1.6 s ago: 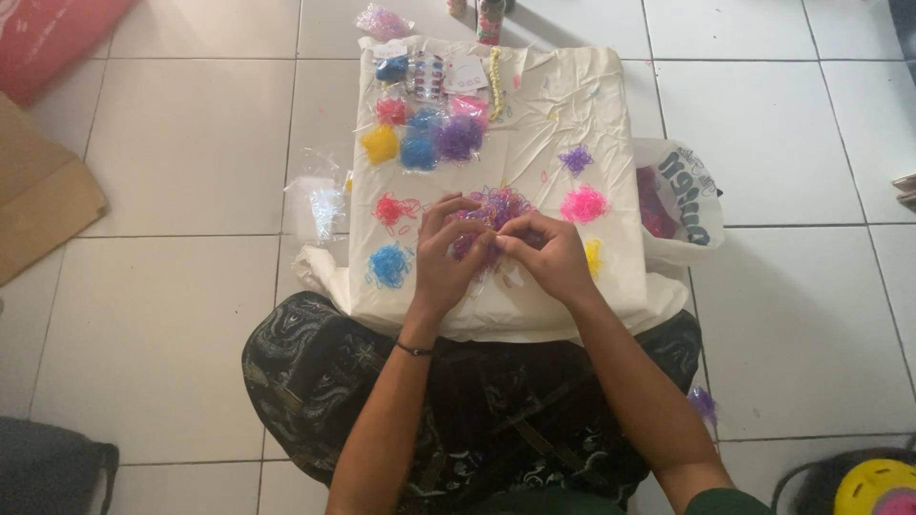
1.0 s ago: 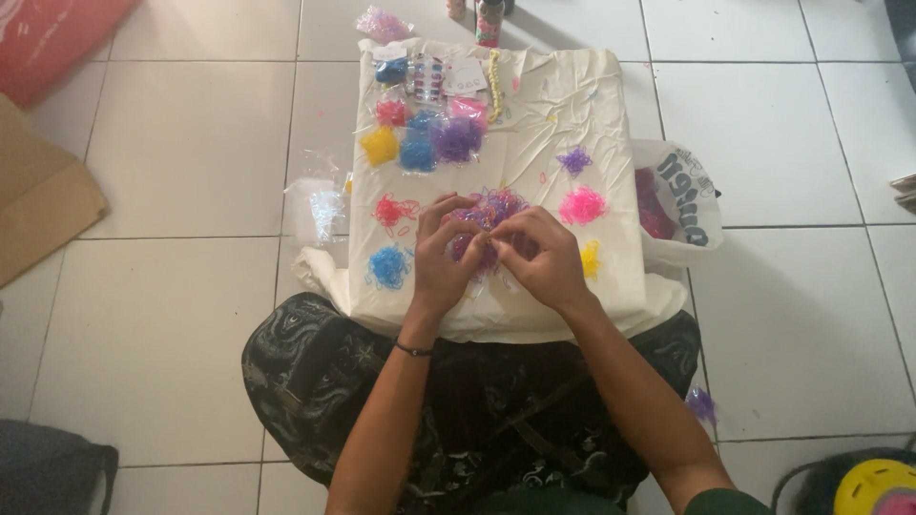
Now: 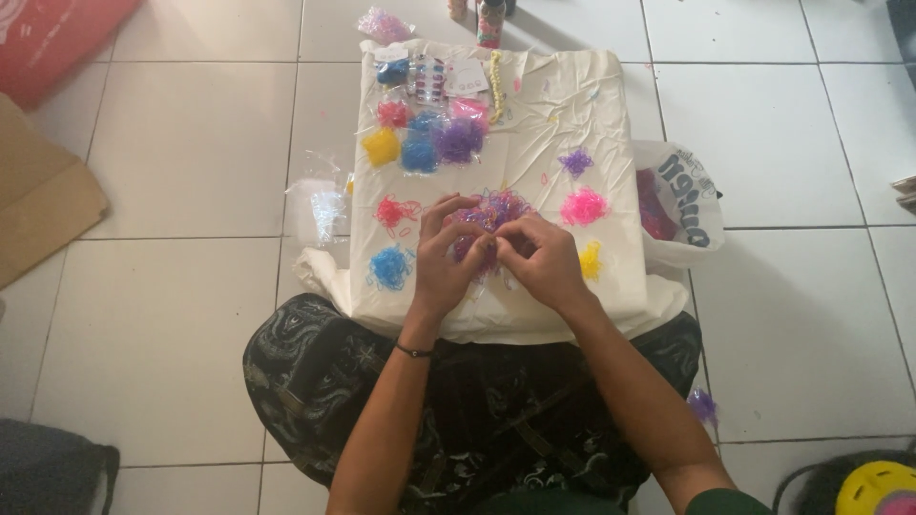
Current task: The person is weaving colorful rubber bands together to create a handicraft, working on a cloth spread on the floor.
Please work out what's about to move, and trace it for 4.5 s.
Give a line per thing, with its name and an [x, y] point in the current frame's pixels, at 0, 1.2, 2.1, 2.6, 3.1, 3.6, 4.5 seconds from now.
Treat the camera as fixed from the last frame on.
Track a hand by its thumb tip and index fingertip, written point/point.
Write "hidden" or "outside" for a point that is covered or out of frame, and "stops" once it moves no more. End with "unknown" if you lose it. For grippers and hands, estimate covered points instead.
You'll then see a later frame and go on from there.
yellow rubber band: hidden [490, 237] [509, 235] [494, 236] [560, 241] [599, 260] hidden
left hand: [490, 234]/[491, 234] [488, 235]/[489, 234] [485, 234]/[487, 232] [491, 234]/[491, 232] [488, 231]/[489, 223] [487, 232]/[489, 223] [477, 231]/[480, 216]
right hand: [495, 241]/[497, 239] [491, 246]/[498, 237] [512, 239]/[515, 232] [500, 240]/[496, 244] [568, 247]/[568, 244] [607, 260]/[606, 255] [532, 254]/[526, 230]

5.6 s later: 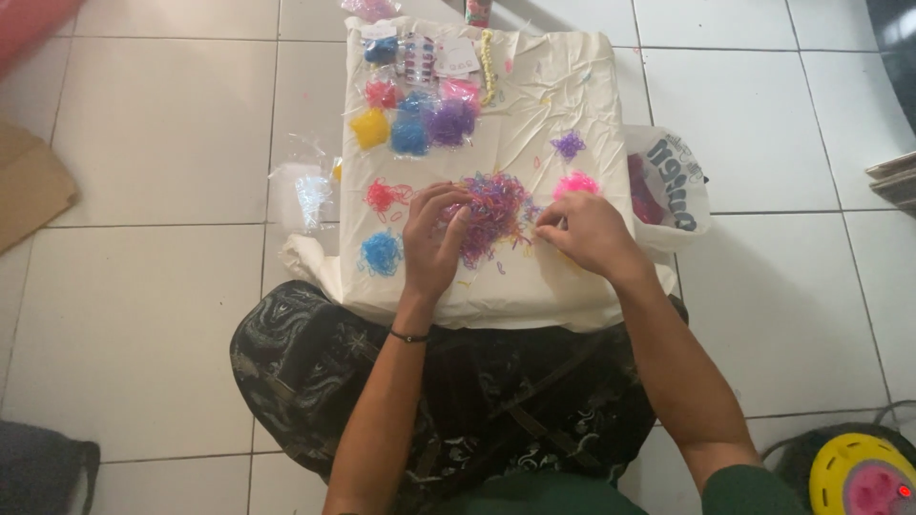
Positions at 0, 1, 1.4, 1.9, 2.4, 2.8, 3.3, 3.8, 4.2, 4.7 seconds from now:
yellow rubber band: [534, 232] [522, 253] [528, 252] [597, 243] hidden hidden hidden hidden hidden hidden
right hand: [542, 236]/[541, 227] [526, 256]/[536, 247] [527, 257]/[535, 258] [607, 244]/[602, 243] [554, 263]/[555, 256] [542, 257]/[544, 239] [551, 247]/[556, 239] [506, 238]/[518, 235] [518, 231]/[521, 229] [513, 254]/[508, 250]

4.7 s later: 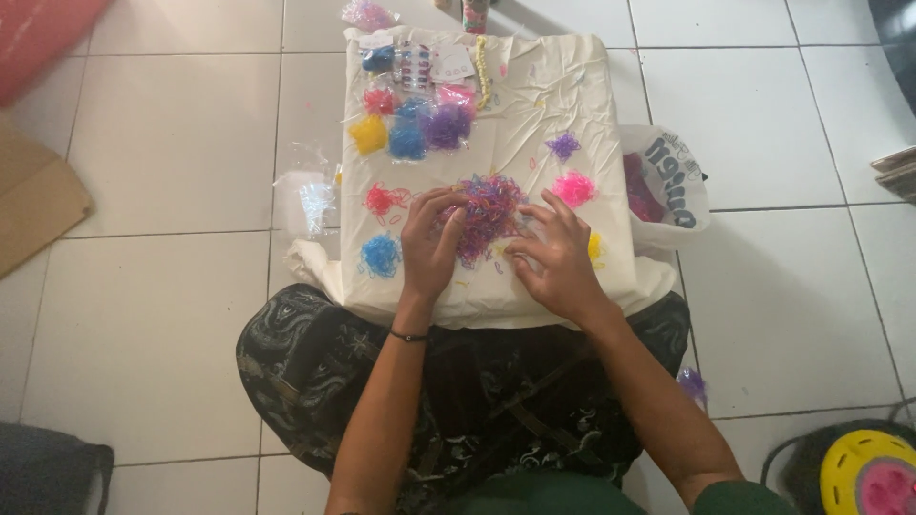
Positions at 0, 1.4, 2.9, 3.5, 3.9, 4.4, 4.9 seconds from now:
yellow rubber band: [502, 252] [503, 254] [569, 236] [592, 240] hidden hidden hidden
right hand: [511, 255]/[506, 251] [513, 261]/[503, 256] [565, 233]/[571, 233] [591, 241]/[598, 238] [508, 254]/[512, 248] [535, 243]/[541, 240] [601, 242]/[607, 234]

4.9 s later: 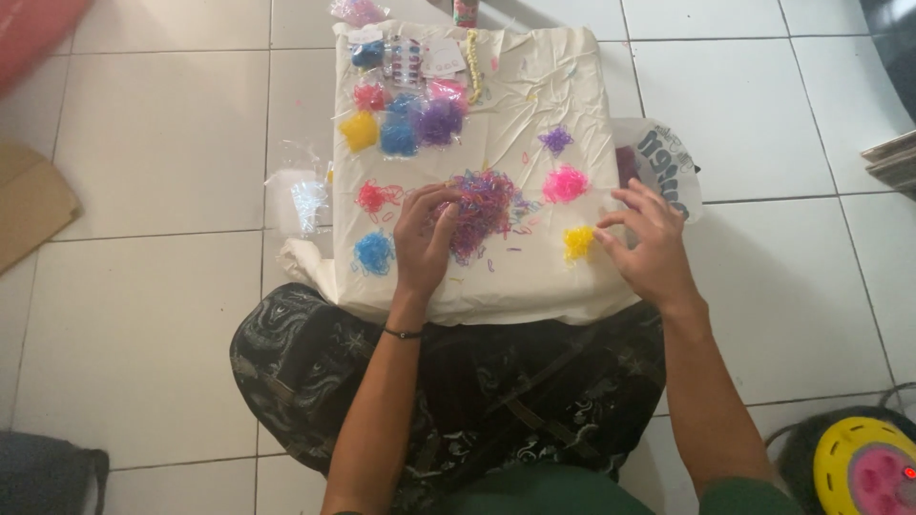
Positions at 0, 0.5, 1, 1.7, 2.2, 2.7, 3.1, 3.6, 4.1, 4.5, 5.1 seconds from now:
left hand: [453, 206]/[460, 194] [452, 207]/[459, 191] [448, 206]/[457, 192] [444, 206]/[452, 192] [444, 205]/[451, 191] [442, 205]/[449, 189] [466, 213]/[465, 199] [473, 213]/[469, 208] [459, 207]/[454, 202] stops
right hand: [594, 235]/[600, 227] [495, 239]/[499, 208] [473, 236]/[465, 190] [490, 212]/[471, 184] [477, 223]/[465, 214] [468, 229]/[469, 225] [486, 220]/[489, 216] [482, 221]/[484, 217] [486, 226]/[484, 218] [484, 243]/[484, 238] [485, 235]/[485, 227]

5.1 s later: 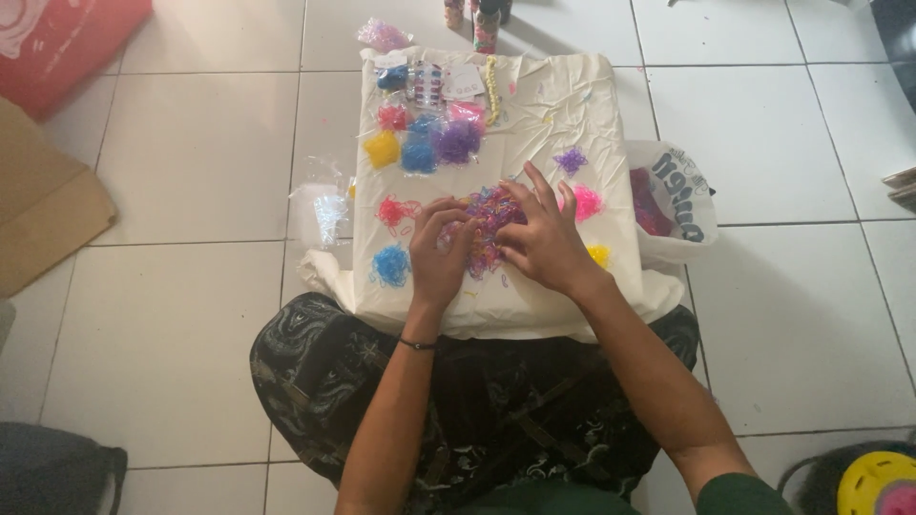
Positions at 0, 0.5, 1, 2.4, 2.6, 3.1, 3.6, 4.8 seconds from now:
yellow rubber band: hidden [503, 239] [500, 233] [506, 230] [552, 227] [602, 247] hidden hidden
left hand: [475, 219]/[472, 215] [477, 221]/[475, 217] [496, 236]/[493, 229] [477, 229]/[484, 215] [471, 222]/[478, 213] [468, 223]/[480, 215] stops
right hand: [502, 249]/[502, 242] [507, 243]/[509, 237] [509, 239]/[508, 230] [505, 235]/[506, 234] [554, 234]/[558, 227] [607, 252]/[605, 252] [566, 246]/[564, 241] [501, 255]/[504, 250]

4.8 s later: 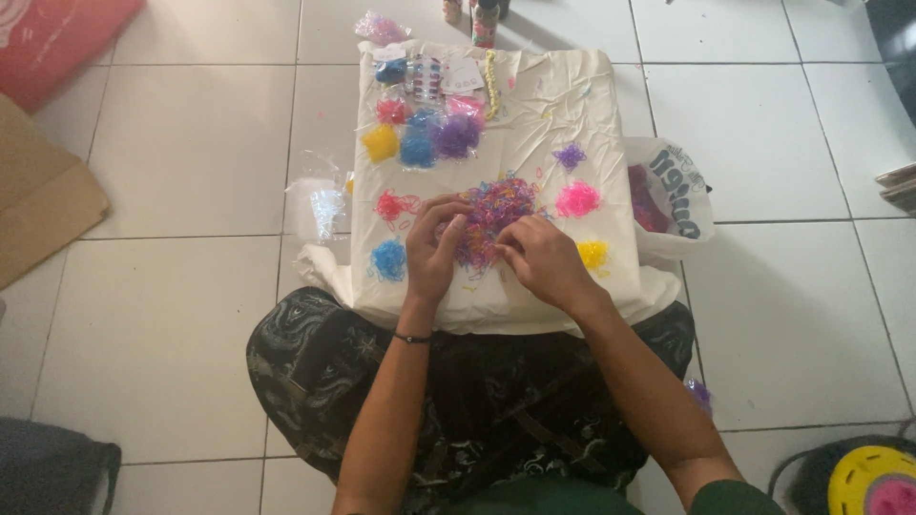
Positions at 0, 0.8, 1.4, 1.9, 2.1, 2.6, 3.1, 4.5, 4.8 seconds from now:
yellow rubber band: hidden hidden [484, 238] [492, 225] [492, 225] [491, 219] [506, 212] hidden hidden
left hand: [460, 217]/[473, 209] [459, 218]/[472, 208] [460, 217]/[473, 209] [487, 226]/[487, 214] [490, 227]/[489, 221] [500, 235]/[495, 228] [494, 231]/[493, 226] [478, 219]/[482, 214] [467, 216]/[475, 214]
right hand: [498, 248]/[501, 244] [490, 254]/[493, 241] [490, 243]/[491, 236] [500, 228]/[498, 226] [496, 229]/[494, 227] [497, 220]/[496, 220] [513, 213]/[505, 209] [564, 264]/[578, 229] [576, 251]/[575, 240]

